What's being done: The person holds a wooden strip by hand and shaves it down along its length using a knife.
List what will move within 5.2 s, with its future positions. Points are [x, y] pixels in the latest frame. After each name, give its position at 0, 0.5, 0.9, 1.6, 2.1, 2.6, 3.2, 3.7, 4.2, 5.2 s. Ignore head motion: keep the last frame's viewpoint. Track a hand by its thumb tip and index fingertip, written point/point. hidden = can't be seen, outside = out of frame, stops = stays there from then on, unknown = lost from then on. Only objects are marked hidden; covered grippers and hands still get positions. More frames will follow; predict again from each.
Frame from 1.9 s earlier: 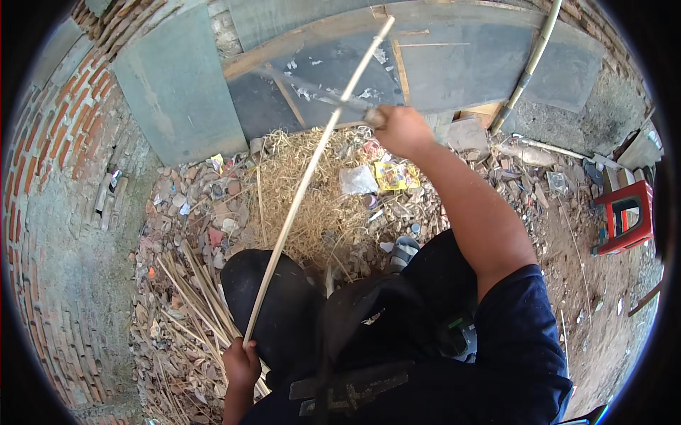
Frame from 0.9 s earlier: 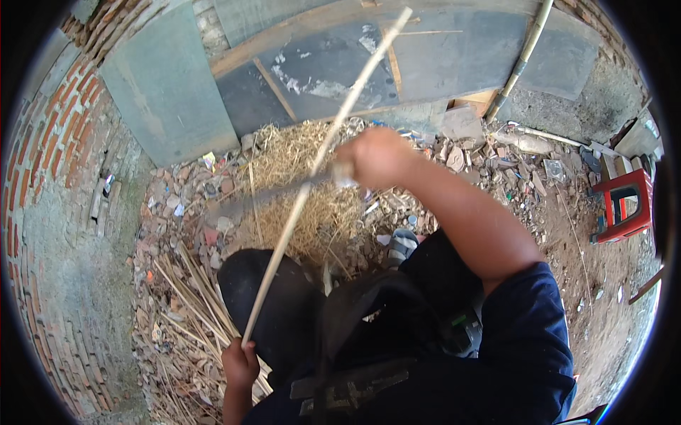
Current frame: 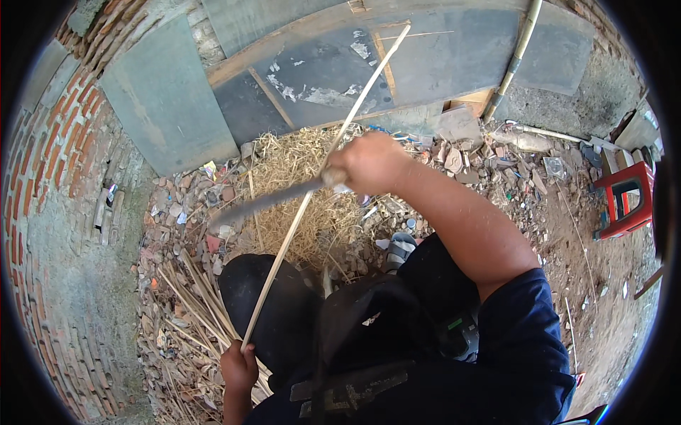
long pale wooden strip: [314, 184] [303, 167] [304, 170] [306, 174] [303, 177] [311, 185] [308, 180] [305, 179] [314, 185] [313, 190]
long knife with wooden handle: [281, 195] [279, 150] [266, 208] [327, 104] [285, 166] [287, 167] [280, 201] [280, 200] [283, 188] [293, 163]
right hand: [350, 172]/[343, 166] [356, 155]/[355, 145] [341, 179]/[339, 172] [372, 131]/[371, 123] [355, 167]/[354, 162] [355, 163]/[355, 157] [352, 170]/[352, 165] [351, 169]/[350, 163] [359, 167]/[351, 158] [360, 162]/[353, 153]

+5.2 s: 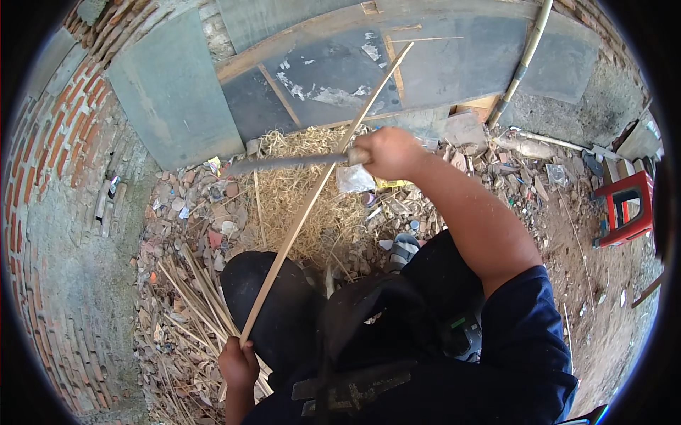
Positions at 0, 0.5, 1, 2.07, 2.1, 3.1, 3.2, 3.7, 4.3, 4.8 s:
long pale wooden strip: [318, 188] [321, 179] [293, 163] [291, 170] [293, 171] [299, 171] [297, 169] [304, 172] [299, 171] [291, 170]
long knife with wooden handle: [300, 160] [312, 139] [266, 172] [270, 182] [273, 161] [297, 128] [293, 139] [307, 122] [267, 198] [261, 211]
right hand: [367, 161]/[360, 153] [368, 152]/[367, 145] [344, 171]/[342, 166] [337, 180]/[338, 179] [342, 172]/[342, 171] [363, 148]/[359, 138] [359, 154]/[355, 144] [371, 138]/[369, 131] [334, 178]/[333, 176] [333, 180]/[336, 174]

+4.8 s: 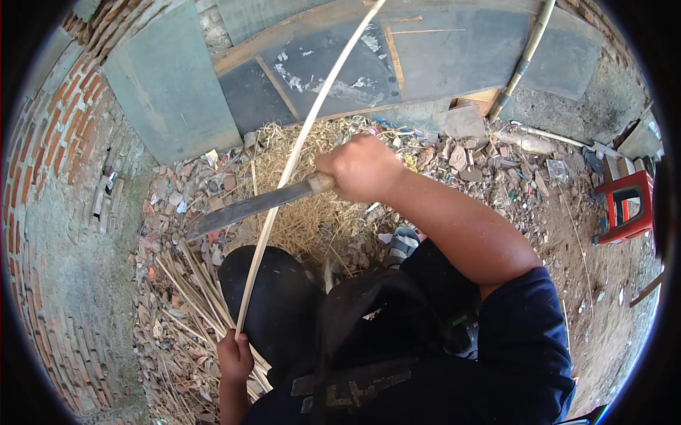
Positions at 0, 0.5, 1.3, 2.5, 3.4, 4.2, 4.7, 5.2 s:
long pale wooden strip: [293, 161] [288, 161] [301, 162] [303, 160] [324, 178] [319, 165] [303, 163] [303, 174]
long knife with wooden handle: [262, 203] [268, 171] [266, 207] [320, 86] [348, 27] [292, 63] [279, 170] [278, 174]
left hand: [243, 329]/[241, 339] [244, 329]/[243, 340] [244, 328]/[241, 341] [236, 331]/[234, 344] [243, 345]/[240, 347] [252, 348]/[252, 357] stops
right hand: [336, 172]/[339, 166] [341, 161]/[341, 162] [338, 177]/[340, 172] [387, 118]/[386, 111] [353, 113]/[358, 116] [335, 147]/[338, 143] [357, 170]/[361, 157] [361, 160]/[363, 152]

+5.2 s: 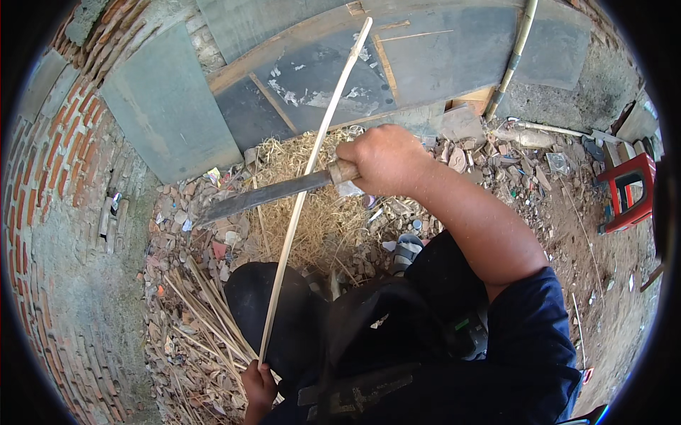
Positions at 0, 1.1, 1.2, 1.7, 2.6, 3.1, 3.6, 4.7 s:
long pale wooden strip: [303, 187] [301, 196] [301, 196] [307, 199] [304, 196] [297, 201] [304, 197] [309, 201]
long knife with wooden handle: [277, 191] [281, 178] [272, 194] [281, 196] [278, 177] [268, 206] [299, 155] [312, 138]
right hand: [358, 171]/[359, 164] [354, 173]/[352, 168] [347, 184]/[345, 179] [358, 173]/[355, 169] [356, 165]/[355, 161] [348, 178]/[349, 172] [361, 164]/[361, 161] [378, 148]/[370, 138]

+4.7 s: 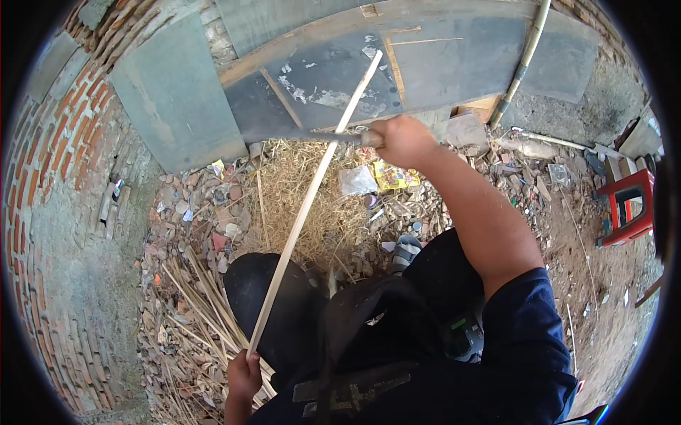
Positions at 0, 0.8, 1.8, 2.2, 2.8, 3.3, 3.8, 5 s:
long pale wooden strip: [310, 198] [307, 193] [309, 195] [314, 192] [303, 185] [296, 189] [300, 189] [287, 181]
long knife with wooden handle: [317, 135] [316, 143] [342, 101] [294, 187] [275, 183] [269, 222] [281, 185] [309, 130]
right hand: [381, 148]/[373, 138] [378, 152]/[374, 144] [393, 130]/[391, 123] [368, 171]/[362, 164] [353, 169]/[353, 163] [344, 191]/[342, 185] [350, 167]/[351, 162] [375, 147]/[372, 138]

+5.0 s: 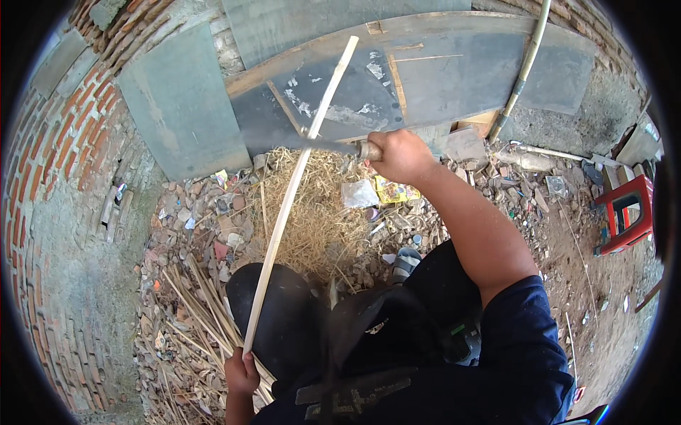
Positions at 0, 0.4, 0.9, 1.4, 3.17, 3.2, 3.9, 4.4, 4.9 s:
long pale wooden strip: [292, 192] [293, 200] [297, 202] [302, 202] [308, 220] [309, 221] stops
long knife with wooden handle: [315, 143] [299, 185] [298, 192] [302, 177] [325, 145] [321, 154] [345, 123] [335, 125] [319, 169]
left hand: [249, 351]/[248, 360] [252, 356]/[245, 359] [246, 354]/[243, 355] [246, 359]/[245, 369] [242, 359]/[238, 369] [242, 360]/[238, 369] [243, 359]/[237, 368] stops
right hand: [377, 161]/[375, 152] [373, 180]/[368, 171] [370, 185]/[365, 178] [376, 164]/[374, 155] [387, 159]/[385, 148] [386, 162]/[383, 151] [401, 152]/[399, 143] [394, 153]/[393, 144] [390, 159]/[384, 148]

